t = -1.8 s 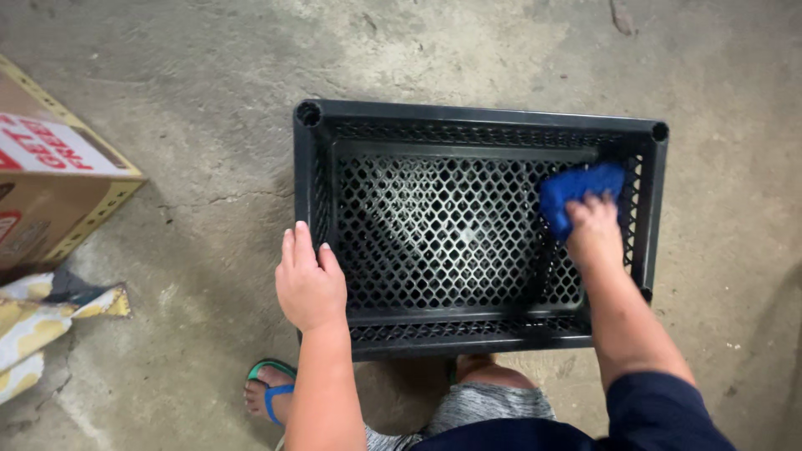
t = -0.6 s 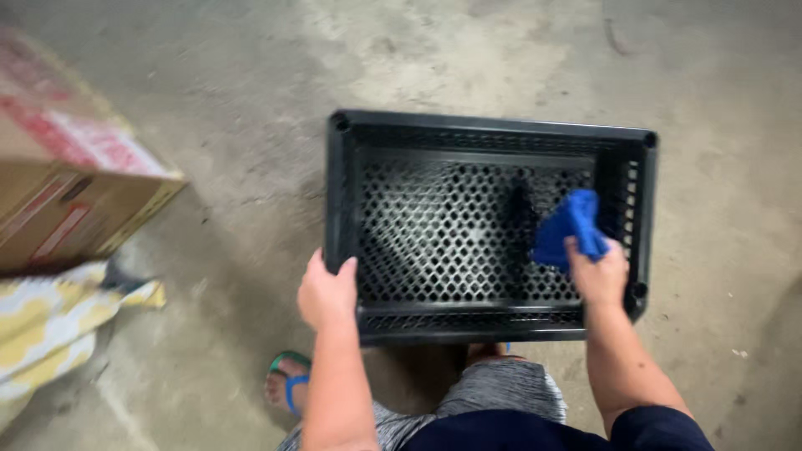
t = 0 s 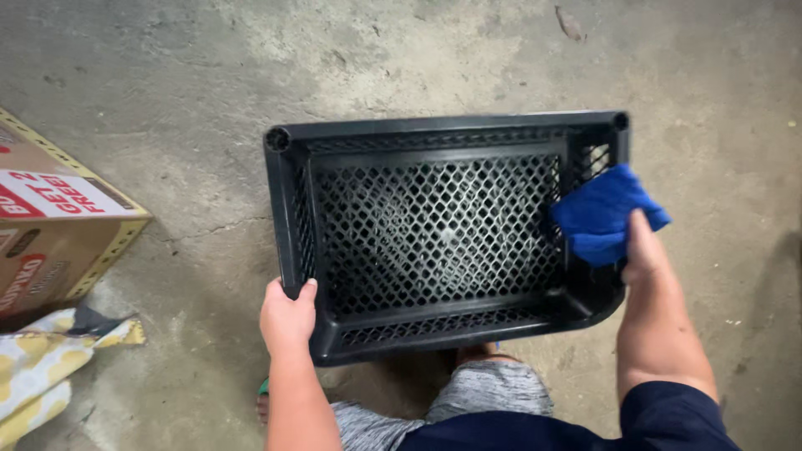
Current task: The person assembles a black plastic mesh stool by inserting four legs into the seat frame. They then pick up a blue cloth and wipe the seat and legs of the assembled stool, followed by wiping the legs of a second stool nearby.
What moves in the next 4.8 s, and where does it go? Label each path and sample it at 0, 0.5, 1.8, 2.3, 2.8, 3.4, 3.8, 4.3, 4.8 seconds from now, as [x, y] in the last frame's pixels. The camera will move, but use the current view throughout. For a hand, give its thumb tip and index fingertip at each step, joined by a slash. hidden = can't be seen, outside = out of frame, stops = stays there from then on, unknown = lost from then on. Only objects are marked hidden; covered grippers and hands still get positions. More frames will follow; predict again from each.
blue cloth: [606, 214] [625, 199] [262, 354] [224, 413] [213, 435] outside outside outside outside
black plastic mesh seat frame: [447, 236] [451, 235] outside outside outside outside outside outside outside
left hand: [312, 280]/[289, 279] [309, 290]/[278, 284] outside outside outside outside outside outside outside
right hand: [635, 209]/[615, 212] [655, 194]/[648, 186] [278, 361]/[276, 343] [229, 409]/[223, 404] [215, 433]/[211, 423] outside outside/[180, 450] outside outside

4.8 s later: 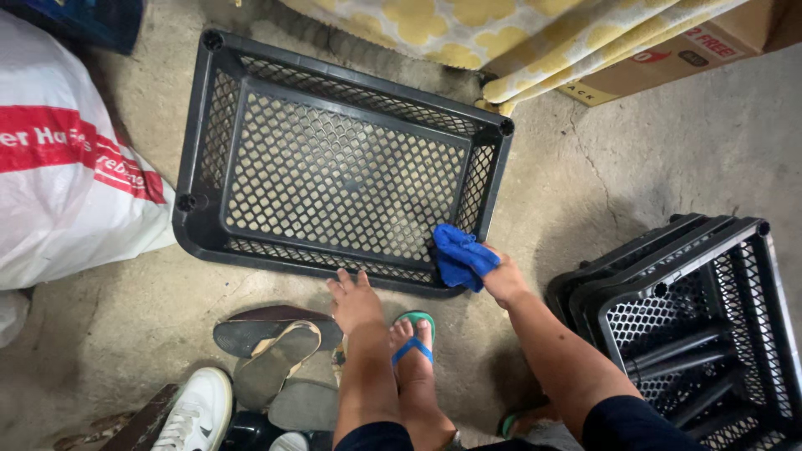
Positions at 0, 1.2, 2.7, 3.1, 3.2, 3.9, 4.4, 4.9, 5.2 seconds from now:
blue cloth: [462, 257] [668, 356] outside outside outside outside outside outside outside
black plastic mesh seat frame: [346, 173] [373, 160] stops
black plastic tube leg: hidden [744, 365] [769, 402] outside outside outside outside outside outside
left hand: [361, 288]/[360, 272] [667, 355]/[672, 347] [677, 411]/[665, 403] [651, 435]/[636, 447] [618, 433]/[602, 450] outside outside outside outside
right hand: [467, 257]/[465, 252] [666, 388]/[686, 357] outside outside outside outside outside outside outside

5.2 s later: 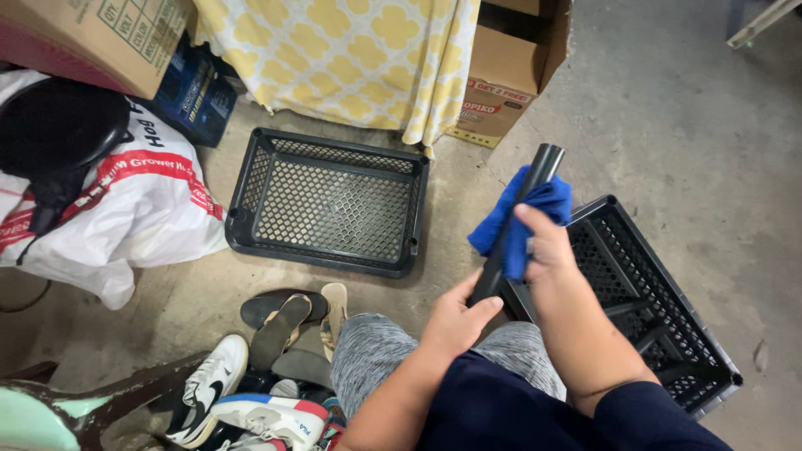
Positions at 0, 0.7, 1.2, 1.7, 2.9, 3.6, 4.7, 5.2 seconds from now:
blue cloth: [524, 217] [610, 209] [599, 217] [585, 189] [501, 281] [493, 310] [492, 264] [522, 262]
black plastic tube leg: [513, 228] [525, 258] [519, 269] [523, 249] [488, 260] [433, 236] [387, 228] [399, 238]
left hand: [496, 300]/[493, 273] [466, 323]/[479, 298] [469, 323]/[477, 303] [483, 312]/[488, 291] [497, 229]/[482, 198] [433, 231]/[432, 171] [373, 194]/[360, 195] [350, 214]/[371, 219]
right hand: [522, 207]/[521, 196] [622, 230]/[609, 180] [594, 210]/[590, 185] [583, 175]/[577, 159] [503, 304]/[468, 241] [501, 337]/[460, 282] [484, 274]/[494, 236] [503, 262]/[516, 251]

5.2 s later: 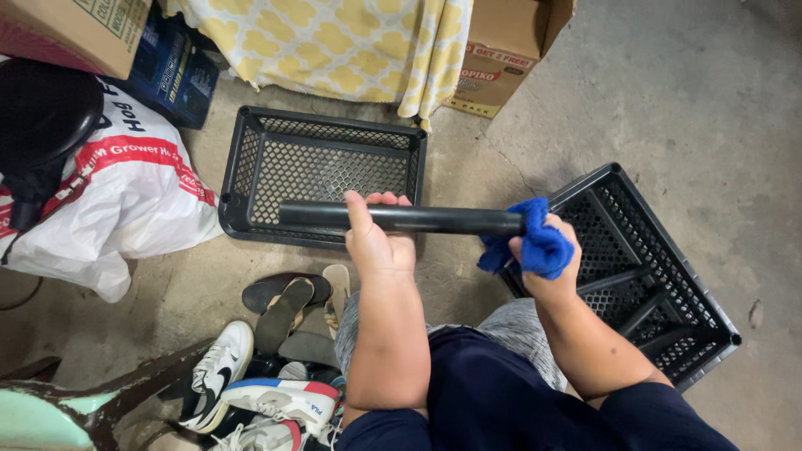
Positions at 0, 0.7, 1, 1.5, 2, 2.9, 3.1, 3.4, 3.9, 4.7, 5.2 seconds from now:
blue cloth: [533, 238] [516, 223] [514, 223] [505, 232] [506, 238] [506, 240] [507, 239] [522, 249] [556, 258] [649, 328] [660, 335]
black plastic tube leg: [401, 218] [434, 226] [400, 217] [423, 213] [425, 206] [430, 211] [429, 210] [421, 209] [415, 213] stops
black plastic tube leg: [614, 278] [614, 278] [614, 278] [614, 278] [614, 278] [614, 278] [614, 278] [614, 278] [614, 278] [592, 288] [584, 291]
left hand: [347, 193]/[370, 197] [408, 240]/[389, 211] [412, 220]/[389, 200] [433, 201]/[417, 187] [436, 195]/[422, 183] [445, 195]/[427, 187] [444, 195]/[426, 188] [439, 197]/[418, 186] [541, 250]/[547, 243] [575, 302]/[571, 292] [561, 299]/[563, 286]
right hand: [513, 239]/[526, 227] [521, 199]/[517, 189] [510, 208]/[517, 197] [502, 222]/[509, 212] [501, 231]/[510, 221] [502, 232]/[510, 225] [505, 232]/[513, 224] [523, 242]/[529, 236] [550, 260]/[560, 245] [657, 325]/[657, 317] [674, 334]/[666, 325]

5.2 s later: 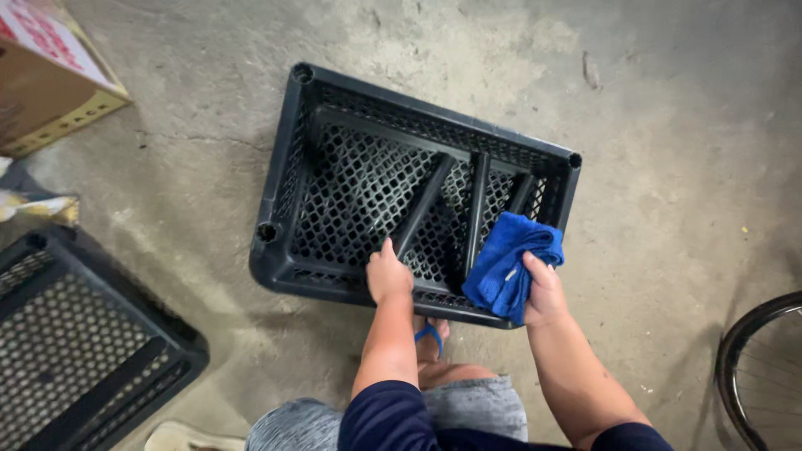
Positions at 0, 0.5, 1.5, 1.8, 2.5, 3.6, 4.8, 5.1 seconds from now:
blue cloth: [511, 263] [576, 288] hidden hidden hidden hidden hidden hidden
black plastic tube leg: [420, 205] [421, 303] outside outside hidden hidden hidden hidden
left hand: [397, 264]/[389, 243] [364, 393]/[358, 351] outside outside unknown
right hand: [524, 254]/[512, 238] [588, 304]/[571, 238] unknown

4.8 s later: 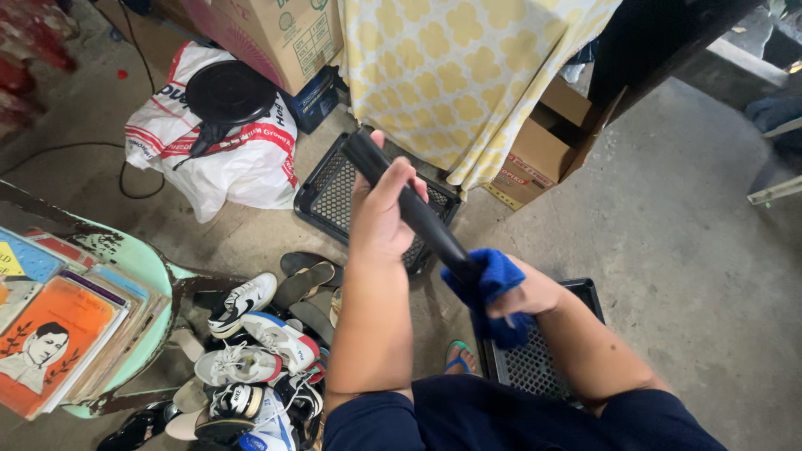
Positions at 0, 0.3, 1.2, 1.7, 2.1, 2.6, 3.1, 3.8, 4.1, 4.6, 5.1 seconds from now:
blue cloth: [490, 293] [480, 310] [515, 221] [514, 209] [476, 204] [448, 204] [419, 170] [366, 164] [366, 171] [374, 173] [381, 178]
black plastic tube leg: [416, 212] [406, 226] [412, 220] [444, 230] [370, 187] [339, 147] [314, 140] [291, 136] [290, 141] [298, 142] [297, 141]
left hand: [405, 166]/[382, 134] [388, 173]/[368, 148] [343, 217]/[329, 211] [425, 261]/[401, 237] [348, 197]/[328, 189] [349, 143]/[329, 141] [330, 134]/[310, 129] [303, 134]/[287, 126] [301, 139]/[285, 133] stops
right hand: [492, 318]/[456, 268] [483, 336]/[449, 282] [512, 213]/[508, 186] [522, 175]/[511, 174] [465, 197]/[473, 185] [439, 209]/[453, 190] [416, 177]/[423, 156] [370, 165]/[378, 144] [370, 170]/[378, 152] [378, 171]/[385, 156] [384, 174]/[394, 162]

